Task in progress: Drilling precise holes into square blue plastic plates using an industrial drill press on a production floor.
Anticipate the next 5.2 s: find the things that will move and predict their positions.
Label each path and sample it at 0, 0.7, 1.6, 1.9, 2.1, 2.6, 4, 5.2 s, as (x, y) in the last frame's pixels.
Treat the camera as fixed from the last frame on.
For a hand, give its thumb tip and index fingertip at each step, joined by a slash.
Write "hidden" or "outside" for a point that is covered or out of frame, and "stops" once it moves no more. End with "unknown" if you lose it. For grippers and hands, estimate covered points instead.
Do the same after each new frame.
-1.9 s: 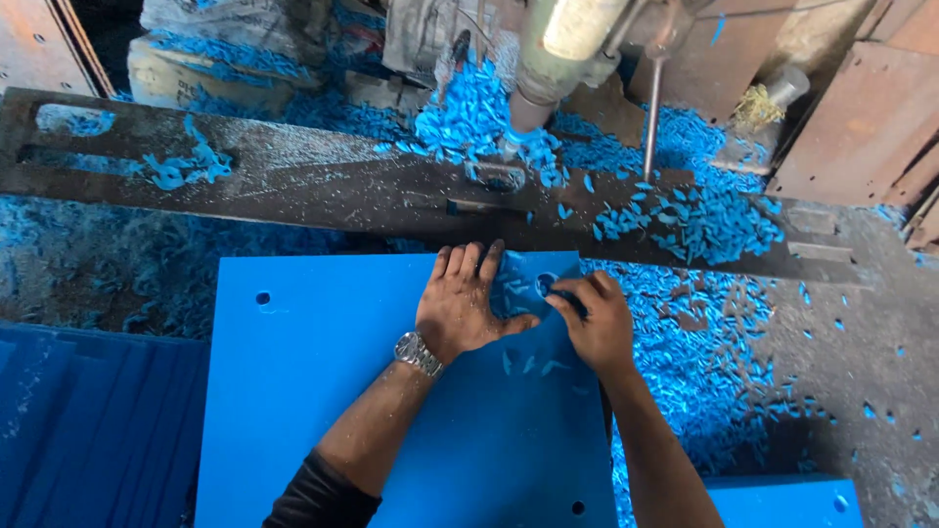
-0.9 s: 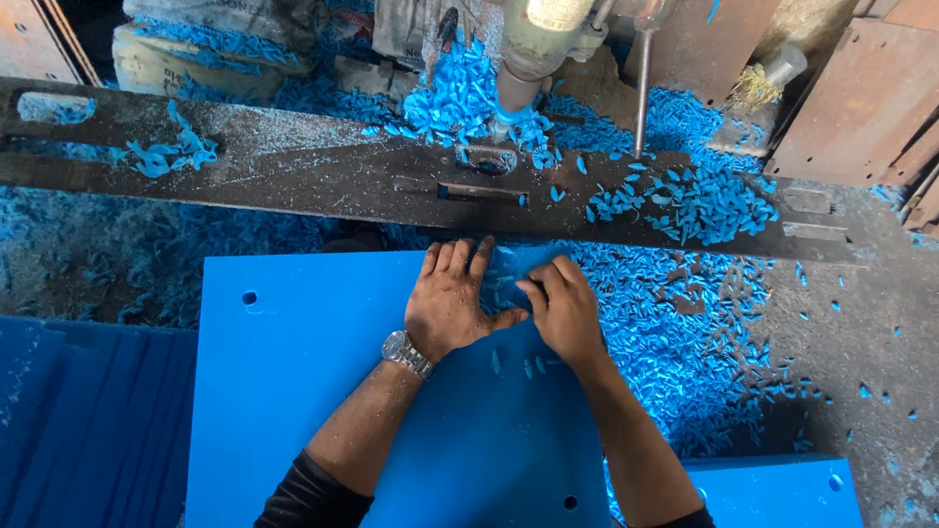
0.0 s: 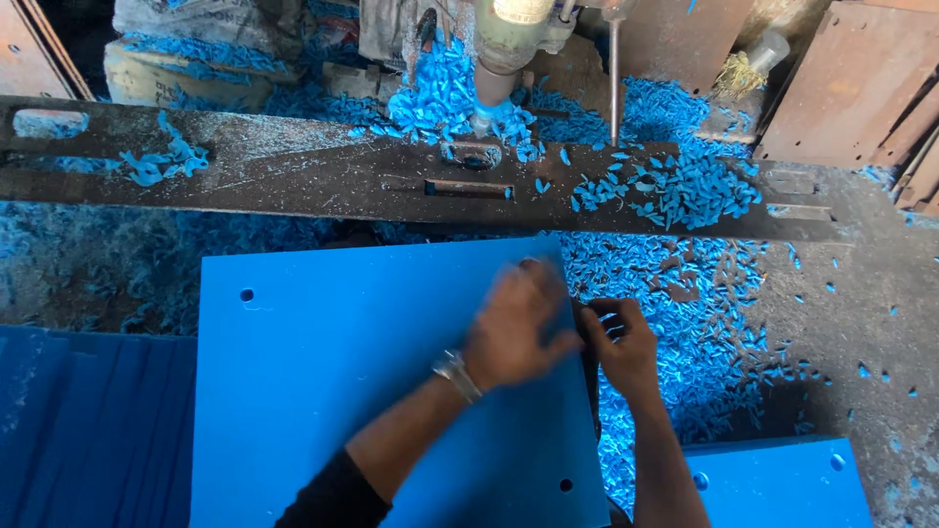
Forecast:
square blue plastic plate: (392, 399) (410, 417) (378, 353) (387, 376) (399, 364) (409, 321) (424, 303) (423, 301)
left hand: (578, 347)/(567, 289) outside/(379, 465) (194, 392)/(150, 347) (218, 358)/(167, 318) (234, 332)/(191, 295) (260, 259)/(235, 228) (465, 174)/(419, 121) (470, 177)/(422, 120)
right hand: (585, 315)/(595, 306) (552, 299)/(569, 261) (561, 382)/(586, 351) (581, 441)/(580, 419) (566, 459)/(585, 425) (555, 455)/(554, 415) (586, 451)/(582, 412) unknown

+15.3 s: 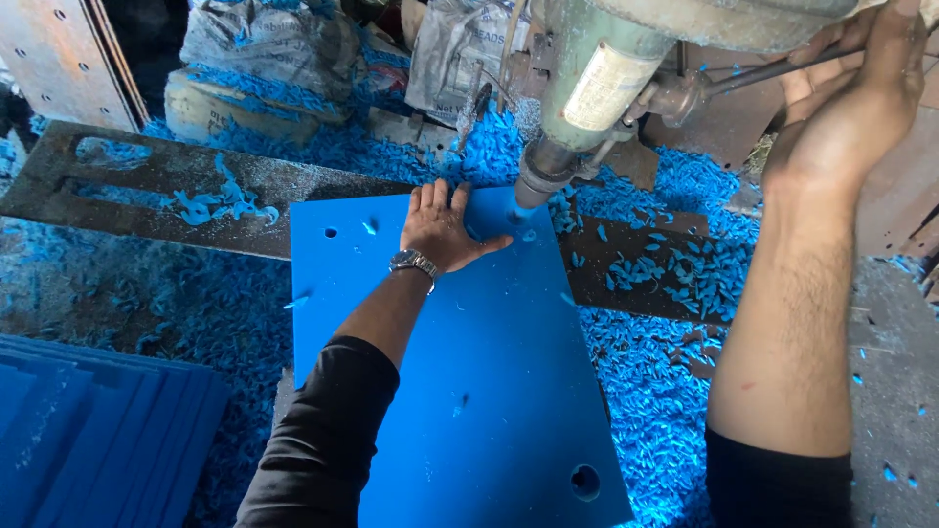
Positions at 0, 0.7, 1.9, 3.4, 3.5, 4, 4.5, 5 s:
right hand: (913, 16)/(862, 32) (908, 23)/(856, 37) (907, 46)/(865, 27) (904, 56)/(851, 75) (905, 57)/(854, 61) (909, 56)/(845, 94) (898, 72)/(842, 104) (895, 86)/(836, 115)

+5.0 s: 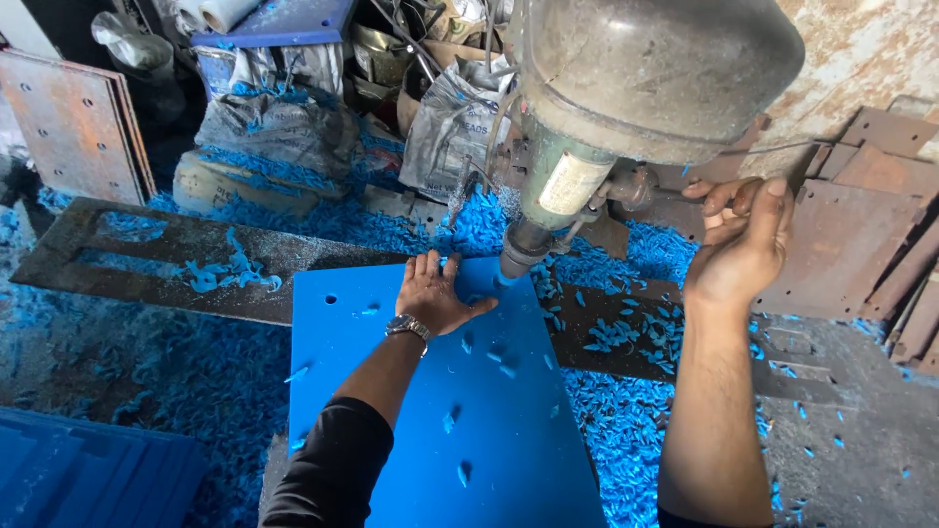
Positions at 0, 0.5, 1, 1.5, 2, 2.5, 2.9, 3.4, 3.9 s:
right hand: (786, 186)/(750, 205) (784, 196)/(746, 217) (776, 203)/(743, 217) (772, 211)/(741, 223) (770, 218)/(734, 232) (764, 224)/(727, 242) (763, 231)/(728, 249) (761, 239)/(726, 252) (755, 243)/(720, 258)

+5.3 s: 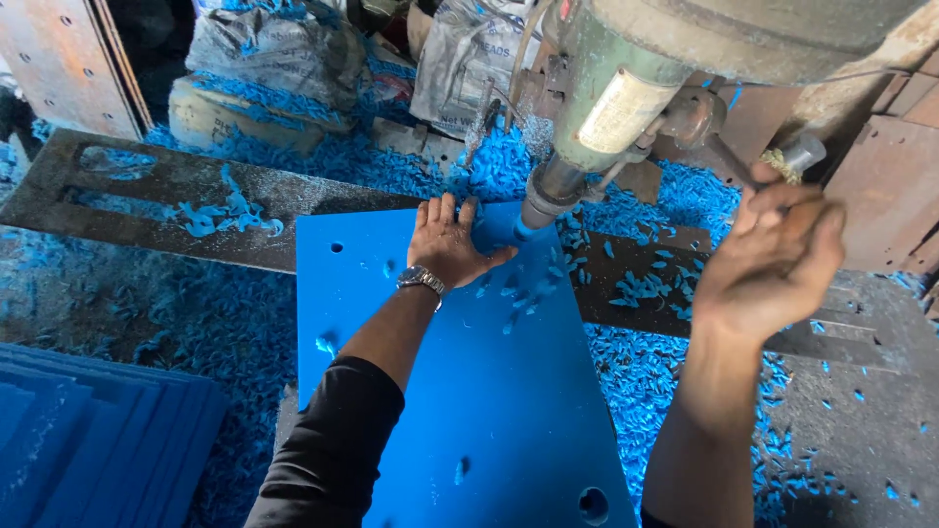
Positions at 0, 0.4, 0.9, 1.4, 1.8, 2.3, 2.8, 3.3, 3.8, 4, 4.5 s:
square blue plastic plate: (453, 378) (453, 377) (451, 376) (447, 394) (443, 458) (444, 458) (449, 458) (448, 457) (446, 436) (438, 443) (336, 422)
small dark deburring tool: hidden hidden hidden (639, 402) (608, 399) (541, 312) hidden hidden hidden hidden hidden
left hand: (510, 251)/(465, 199) (511, 250)/(466, 198) (513, 254)/(466, 200) (512, 269)/(471, 212) (524, 334)/(496, 272) (521, 333)/(495, 274) (526, 330)/(499, 275) (529, 321)/(496, 267) outside outside outside
right hand: (841, 213)/(796, 233) (838, 209)/(800, 230) (730, 114)/(719, 121) (648, 370)/(624, 390) (579, 393)/(588, 383) (547, 306)/(565, 289) (560, 285)/(558, 291) outside outside/(499, 496) (535, 390)/(561, 343) (518, 364)/(538, 329)

